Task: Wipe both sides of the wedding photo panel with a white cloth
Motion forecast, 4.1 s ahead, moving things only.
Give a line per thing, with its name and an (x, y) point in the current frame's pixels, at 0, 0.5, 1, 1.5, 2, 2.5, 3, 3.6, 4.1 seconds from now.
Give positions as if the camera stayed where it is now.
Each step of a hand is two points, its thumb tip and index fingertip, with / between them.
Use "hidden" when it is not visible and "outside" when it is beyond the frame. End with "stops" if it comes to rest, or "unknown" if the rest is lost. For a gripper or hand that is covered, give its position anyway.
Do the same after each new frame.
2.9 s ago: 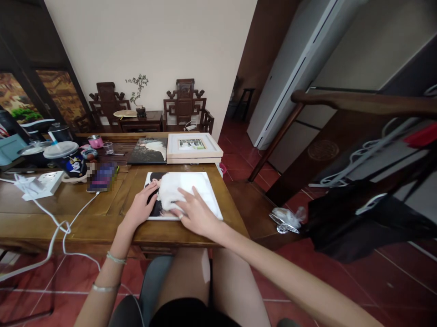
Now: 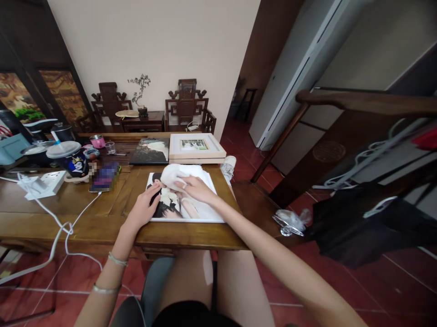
white cloth: (187, 179) (187, 174) (212, 198) (201, 180) (210, 190) (206, 198) (197, 182) (185, 182) (187, 196)
right hand: (175, 182)/(173, 190) (177, 174)/(175, 179) (204, 214)/(200, 216) (197, 185)/(198, 193) (202, 198)/(199, 201) (203, 212)/(202, 218) (186, 194)/(182, 194) (176, 194)/(172, 196) (179, 217)/(175, 217)

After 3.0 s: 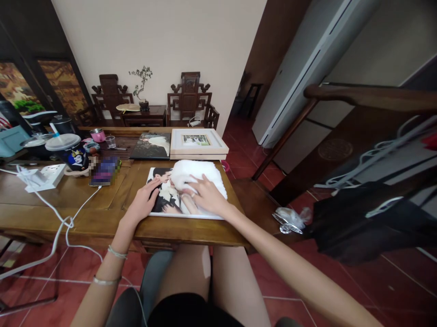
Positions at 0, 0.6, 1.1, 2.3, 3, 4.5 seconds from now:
white cloth: (197, 178) (185, 178) (186, 192) (191, 199) (170, 167) (197, 171)
right hand: (186, 190)/(182, 190) (176, 190)/(171, 191) (178, 212)/(174, 212) (193, 217)/(189, 219) (161, 169)/(160, 178) (186, 173)/(182, 178)

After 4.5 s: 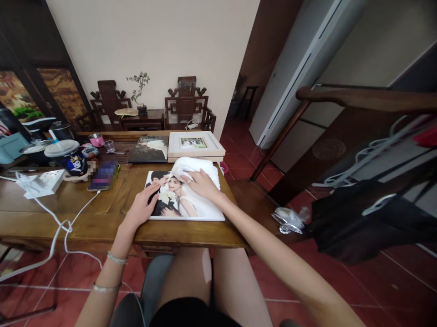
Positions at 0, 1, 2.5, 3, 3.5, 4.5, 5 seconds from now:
wedding photo panel: (183, 194) (183, 194) (194, 180) (187, 189) (184, 197) (179, 197) (178, 198)
white cloth: (195, 174) (202, 182) (230, 191) (255, 186) (232, 190) (214, 197) (208, 181)
left hand: (159, 194)/(163, 185) (160, 195)/(163, 185) (164, 195)/(152, 186) (160, 196)/(158, 189) (158, 198)/(156, 189) (152, 203)/(148, 191) (154, 201)/(156, 188)
right hand: (184, 176)/(181, 180) (192, 192)/(190, 195) (226, 175)/(234, 168) (264, 183)/(265, 178) (243, 216)/(228, 209) (221, 221)/(199, 212) (212, 197)/(193, 189)

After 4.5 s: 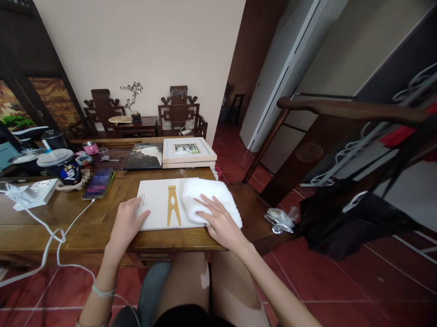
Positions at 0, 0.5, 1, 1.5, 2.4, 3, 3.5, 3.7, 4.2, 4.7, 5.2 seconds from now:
white cloth: (208, 201) (202, 186) (202, 198) (197, 183) (190, 182) (173, 177) (210, 195) (214, 211) (201, 181) (206, 199) (203, 192)
left hand: (149, 210)/(144, 198) (150, 208)/(152, 194) stops
right hand: (216, 224)/(194, 217) (206, 201)/(188, 195) (211, 220)/(189, 217) (202, 198)/(185, 193) (190, 195)/(175, 188) (174, 188)/(161, 185) (216, 217)/(197, 211) (227, 235)/(203, 231) (205, 194)/(188, 191) (214, 221)/(194, 216) (210, 211)/(190, 206)

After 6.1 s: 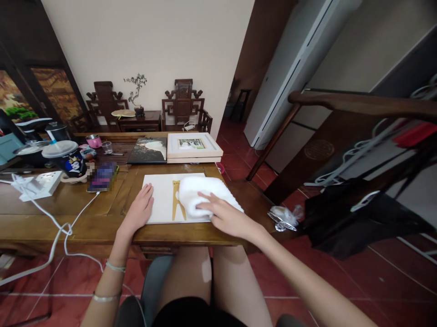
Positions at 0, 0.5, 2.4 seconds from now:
white cloth: (207, 196) (187, 183) (169, 203)
right hand: (217, 216)/(194, 210) (183, 201)/(169, 196) (166, 228)/(154, 224)

